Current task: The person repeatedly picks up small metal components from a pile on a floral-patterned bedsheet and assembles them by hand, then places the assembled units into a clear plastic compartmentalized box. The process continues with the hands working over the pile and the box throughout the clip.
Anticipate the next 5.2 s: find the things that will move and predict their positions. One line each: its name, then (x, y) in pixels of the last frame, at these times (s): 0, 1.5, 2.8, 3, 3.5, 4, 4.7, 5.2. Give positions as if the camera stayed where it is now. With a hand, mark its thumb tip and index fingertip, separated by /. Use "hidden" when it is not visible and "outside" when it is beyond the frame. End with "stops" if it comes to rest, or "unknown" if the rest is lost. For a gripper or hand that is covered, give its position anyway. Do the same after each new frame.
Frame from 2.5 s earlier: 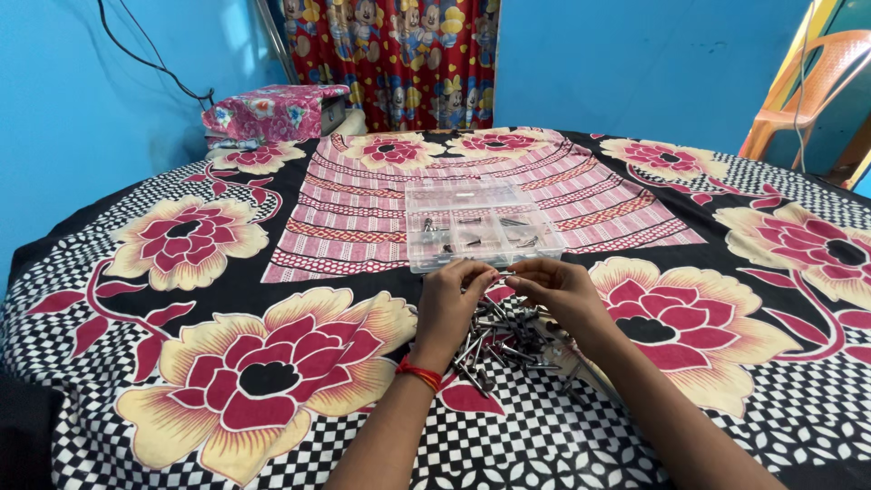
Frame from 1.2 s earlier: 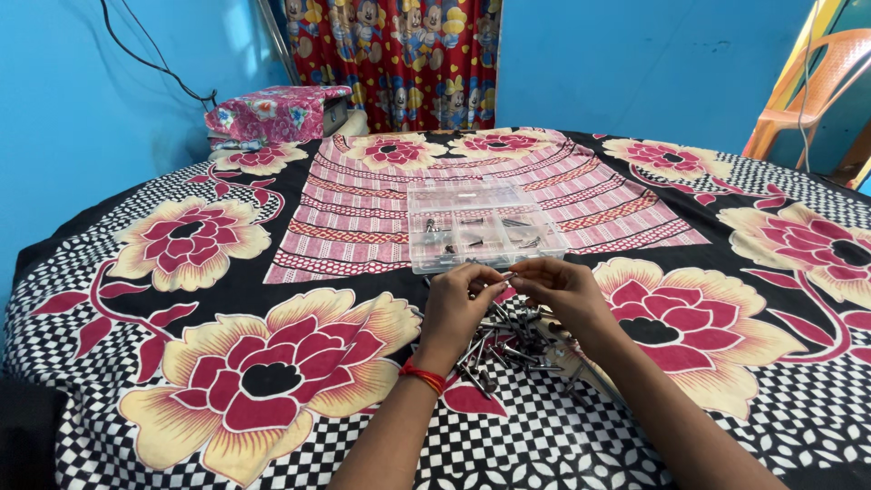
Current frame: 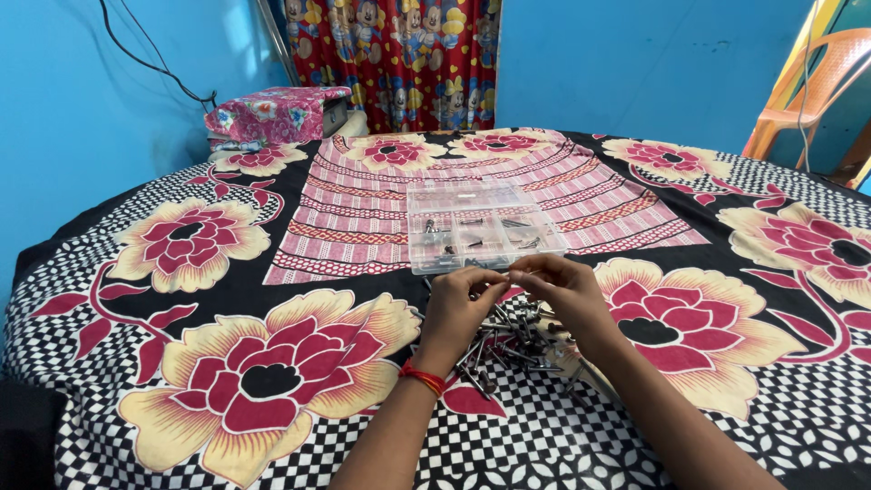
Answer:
small silver bolt: (506, 276) (537, 235) hidden hidden hidden hidden hidden hidden
left hand: (506, 284)/(503, 278) (441, 251)/(424, 235) (498, 267)/(498, 248) (499, 271)/(501, 261) (496, 267)/(495, 263) (502, 269)/(499, 266) (508, 278)/(504, 270) (499, 272)/(499, 267)
right hand: (519, 277)/(514, 271) (542, 232)/(547, 227) (507, 261)/(502, 264) (509, 268)/(507, 266) (510, 276)/(509, 265) (514, 270)/(509, 259) (508, 276)/(505, 264) (517, 266)/(512, 268)

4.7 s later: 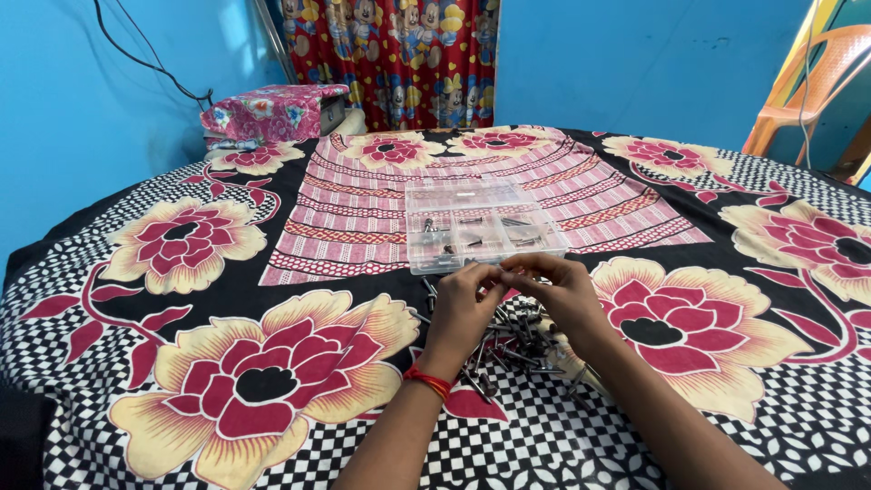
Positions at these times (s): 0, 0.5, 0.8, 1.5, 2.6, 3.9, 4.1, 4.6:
left hand: (507, 282)/(504, 273) (498, 276)/(498, 270) (494, 268)/(491, 269) (494, 266)/(488, 278) (429, 253)/(415, 243) (434, 265)/(434, 256) (455, 273)/(460, 276) (484, 295)/(489, 295)
right hand: (507, 279)/(504, 267) (516, 269)/(512, 271) (516, 269)/(509, 271) (512, 273)/(506, 271) (495, 239)/(499, 236) (459, 302)/(460, 299) (479, 282)/(473, 275) (491, 280)/(486, 272)

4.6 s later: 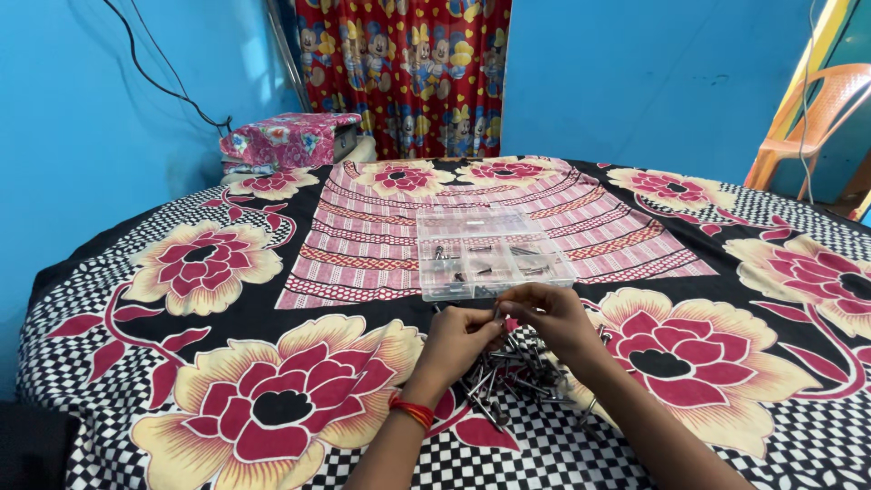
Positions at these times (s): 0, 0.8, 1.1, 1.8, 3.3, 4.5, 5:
small metal nut: (498, 314) (474, 318) (460, 317) (479, 316) (489, 312) (488, 320) (491, 322)
long silver bolt: hidden hidden hidden (530, 315) (502, 311) (504, 315) (505, 321)
left hand: (500, 324)/(504, 323) (470, 319)/(463, 313) (458, 318)/(455, 311) (474, 318)/(476, 312) (484, 319)/(485, 307) (486, 326)/(486, 315) (488, 330)/(490, 317)
right hand: (507, 308)/(501, 300) (585, 341)/(579, 334) (591, 366)/(580, 359) (545, 313)/(543, 310) (521, 319)/(511, 305) (519, 325)/(505, 304) (523, 298)/(519, 333)

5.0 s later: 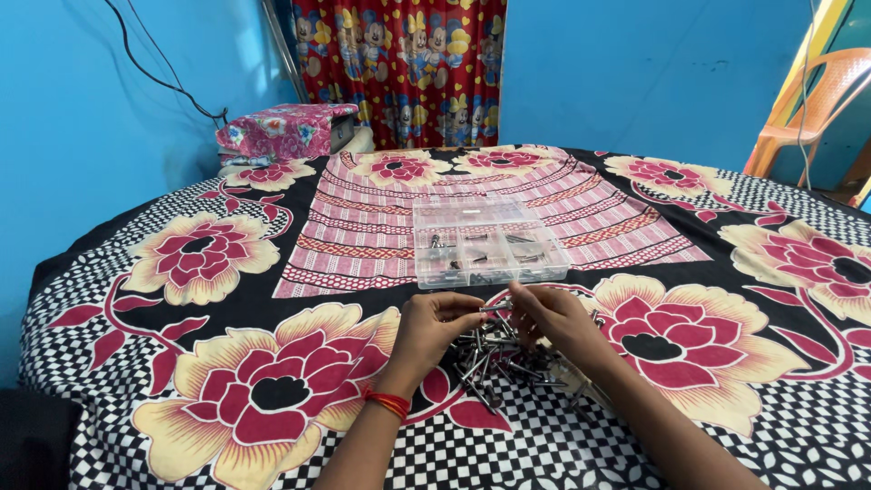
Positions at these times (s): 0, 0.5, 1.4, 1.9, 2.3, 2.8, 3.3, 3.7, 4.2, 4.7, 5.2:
right hand: (515, 285)/(511, 319) (521, 286)/(504, 306) (535, 275)/(511, 296) (538, 274)/(506, 284) (534, 279)/(508, 294) (537, 280)/(503, 301) (511, 307)/(501, 302) (509, 311)/(499, 304) (505, 316)/(499, 293) (500, 316)/(491, 304) (508, 309)/(498, 298)

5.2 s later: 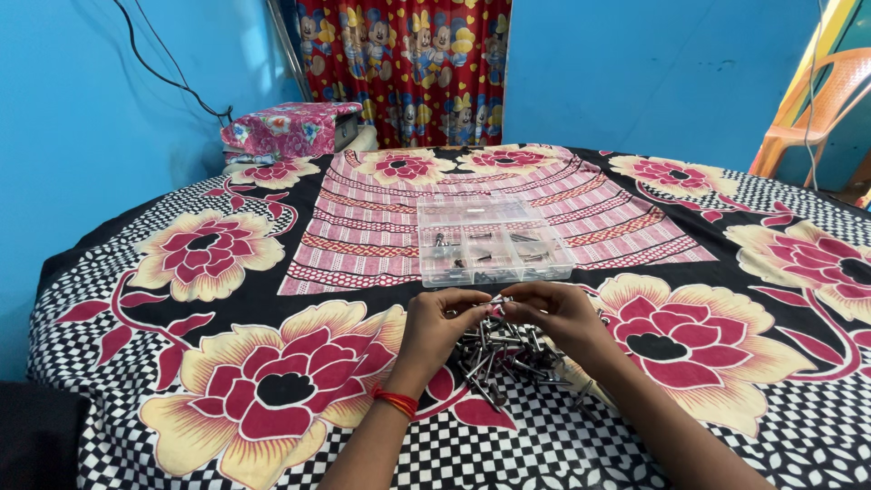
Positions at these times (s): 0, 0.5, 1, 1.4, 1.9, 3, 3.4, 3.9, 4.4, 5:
long silver bolt: (499, 299) (500, 299) (500, 301) (506, 309) (509, 310) (495, 296) (497, 296) (499, 299) (499, 305) (510, 244)
left hand: (486, 308)/(489, 298) (485, 298)/(484, 309) (490, 312)/(494, 304) (505, 325)/(501, 310) (509, 325)/(506, 310) (485, 291)/(480, 318) (486, 302)/(486, 304) (485, 302)/(488, 300) (484, 308)/(487, 302) (452, 263)/(437, 240)
right hand: (511, 308)/(502, 296) (512, 312)/(503, 296) (513, 306)/(507, 293) (510, 315)/(504, 290) (503, 321)/(505, 308) (510, 302)/(500, 297) (511, 299)/(502, 296) (508, 306)/(502, 296) (502, 314)/(496, 305) (519, 250)/(523, 247)

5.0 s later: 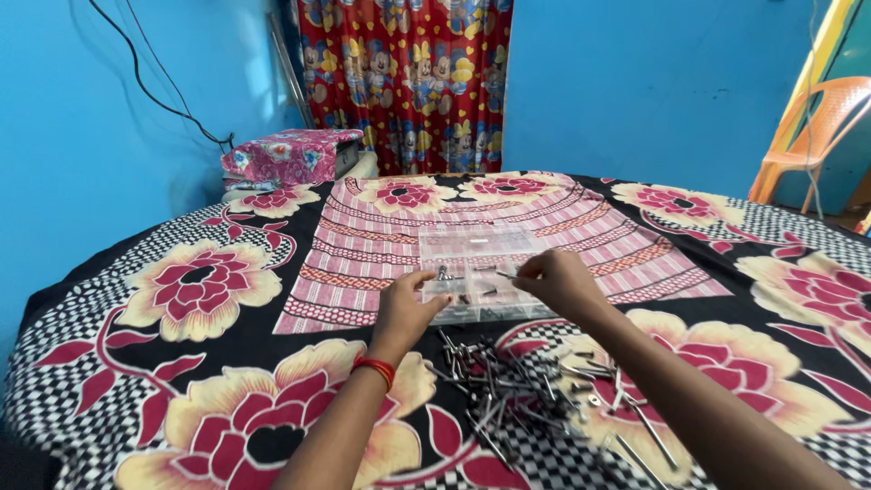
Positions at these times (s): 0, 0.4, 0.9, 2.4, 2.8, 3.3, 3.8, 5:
short dark bolt: hidden hidden (474, 291) (508, 325) (503, 325) stops
left hand: (448, 297)/(433, 274) (468, 316)/(438, 285) (437, 302)/(427, 288) (501, 339)/(506, 321) (497, 334)/(499, 325) (493, 324)/(499, 326) (500, 333)/(502, 328) (493, 323)/(498, 322)
right hand: (518, 283)/(521, 279) (470, 273)/(478, 272) (482, 298)/(481, 293) (514, 323)/(517, 330) (517, 328)/(508, 319) (512, 336)/(504, 324) (516, 332)/(507, 318) (516, 325)/(507, 316)

